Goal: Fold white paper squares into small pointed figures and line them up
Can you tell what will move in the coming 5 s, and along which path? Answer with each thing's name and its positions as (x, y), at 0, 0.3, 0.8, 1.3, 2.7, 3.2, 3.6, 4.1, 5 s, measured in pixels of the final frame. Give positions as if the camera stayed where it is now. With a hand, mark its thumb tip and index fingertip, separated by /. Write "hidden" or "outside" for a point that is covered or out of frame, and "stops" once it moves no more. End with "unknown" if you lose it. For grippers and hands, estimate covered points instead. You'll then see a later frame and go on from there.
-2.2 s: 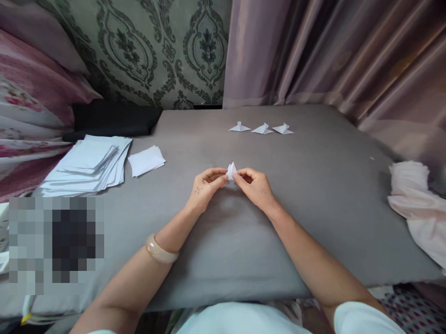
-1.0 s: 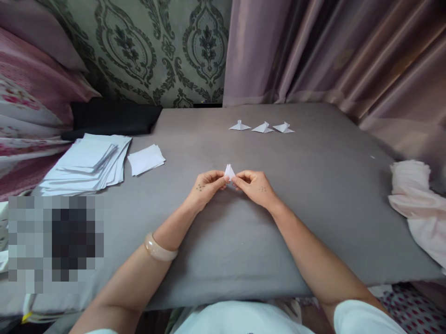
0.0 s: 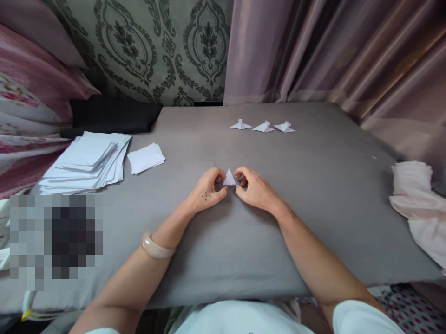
left hand: (224, 189)/(226, 181) (222, 188)/(227, 183) (227, 191)/(227, 193) (227, 184)/(229, 185) (225, 182)/(222, 184) (226, 185)/(226, 186) (213, 183)/(222, 175) (210, 179)/(219, 174) (224, 185)/(225, 183)
right hand: (239, 187)/(234, 178) (237, 183)/(234, 180) (232, 188)/(233, 183) (233, 184)/(231, 187) (232, 183)/(235, 183) (240, 185)/(233, 183) (244, 179)/(237, 173) (235, 185)/(233, 184) (239, 183)/(235, 177)

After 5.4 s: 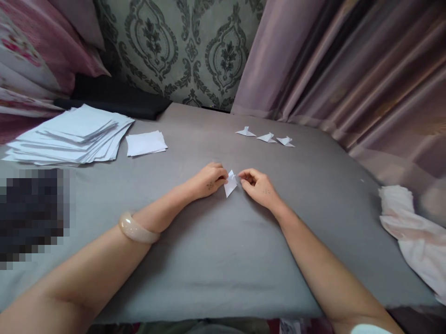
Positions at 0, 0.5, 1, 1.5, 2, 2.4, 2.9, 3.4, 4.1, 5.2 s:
left hand: (226, 180)/(228, 183) (227, 181)/(230, 176) (231, 182)/(228, 184) (231, 181)/(231, 184) (231, 181)/(229, 186) (235, 181)/(232, 186) (236, 181)/(236, 184) (236, 179)/(235, 185) (211, 170)/(226, 167) (235, 183)/(235, 176)
right hand: (242, 182)/(238, 177) (244, 183)/(238, 179) (242, 183)/(237, 182) (237, 179)/(236, 183) (237, 176)/(236, 183) (236, 177)/(237, 183) (238, 180)/(243, 185) (239, 176)/(243, 183) (230, 190)/(234, 186) (236, 184)/(235, 185)

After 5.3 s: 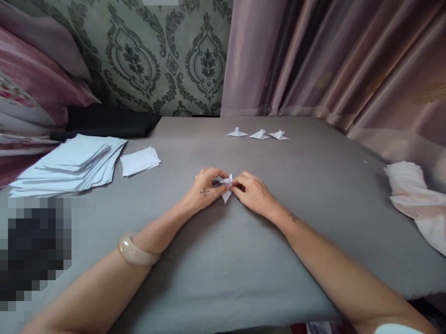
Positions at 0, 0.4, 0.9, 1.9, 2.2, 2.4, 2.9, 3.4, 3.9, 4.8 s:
right hand: (232, 187)/(231, 189) (234, 185)/(232, 184) (235, 186)/(232, 186) (231, 183)/(235, 186) (232, 183)/(234, 185) (232, 184)/(234, 185) (233, 183)/(239, 185) (236, 186)/(241, 187) (237, 187)/(234, 185) (239, 186)/(236, 189)

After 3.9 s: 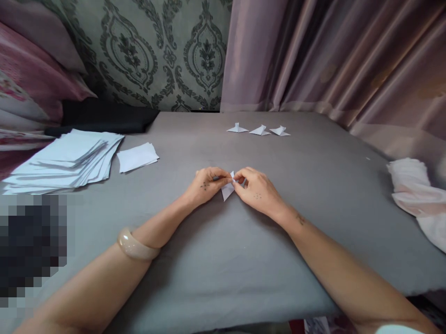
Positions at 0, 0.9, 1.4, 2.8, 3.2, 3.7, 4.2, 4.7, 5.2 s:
white folded paper figure: (229, 187) (229, 188) (229, 185) (225, 182) (215, 166) (206, 129) (212, 127) stops
left hand: (231, 179)/(232, 181) (231, 180)/(233, 182) (226, 187)/(222, 170) (217, 182)/(221, 183) (206, 170)/(210, 170) (203, 163)/(205, 164) stops
right hand: (237, 183)/(234, 182) (239, 183)/(236, 186) (243, 184)/(234, 183) (224, 185)/(227, 187) (220, 166)/(221, 167) (212, 128)/(210, 132) (217, 126)/(214, 129) stops

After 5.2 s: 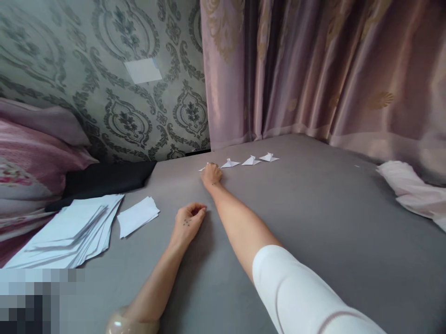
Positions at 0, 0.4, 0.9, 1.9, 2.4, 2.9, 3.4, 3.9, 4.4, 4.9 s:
white paper square: (138, 216) (138, 216) (138, 216) (138, 216) (141, 212) (138, 213) (124, 207) (208, 218) (221, 238) (222, 240)
left hand: (206, 209)/(207, 209) (204, 210)/(206, 209) (195, 222)/(200, 218) (140, 230)/(135, 209) (138, 231)/(134, 209) (134, 227)/(131, 209) (115, 202)/(119, 200) (193, 212)/(193, 216) (211, 226)/(210, 229) (193, 241)/(200, 228)
right hand: (208, 168)/(210, 168) (212, 189)/(212, 187) (230, 227)/(223, 222) (228, 226)/(222, 227) (228, 226)/(222, 226) (227, 226)/(222, 226) (228, 226)/(222, 226) (233, 212)/(231, 209) (232, 225)/(229, 223) (240, 229)/(232, 226)

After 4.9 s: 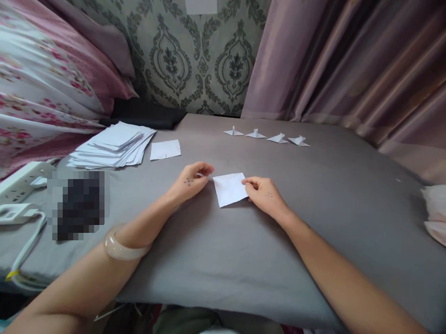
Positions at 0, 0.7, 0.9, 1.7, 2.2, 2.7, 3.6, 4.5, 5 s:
white paper square: (230, 189) (232, 184) (233, 184) (231, 182) (233, 182) (230, 180) (239, 183) stops
left hand: (206, 180)/(214, 174) (226, 191)/(220, 198) (226, 187)/(221, 198) (225, 187)/(216, 194) (223, 188)/(225, 182) (221, 200)/(229, 199) (237, 196)/(234, 188) (238, 179)/(234, 183) (232, 180)/(231, 178)
right hand: (247, 187)/(241, 184) (245, 181)/(244, 191) (244, 184)/(245, 193) (245, 185)/(251, 193) (246, 186)/(252, 191) (246, 192)/(231, 189) (256, 187)/(251, 181) (238, 180)/(236, 182) (244, 177)/(247, 168)

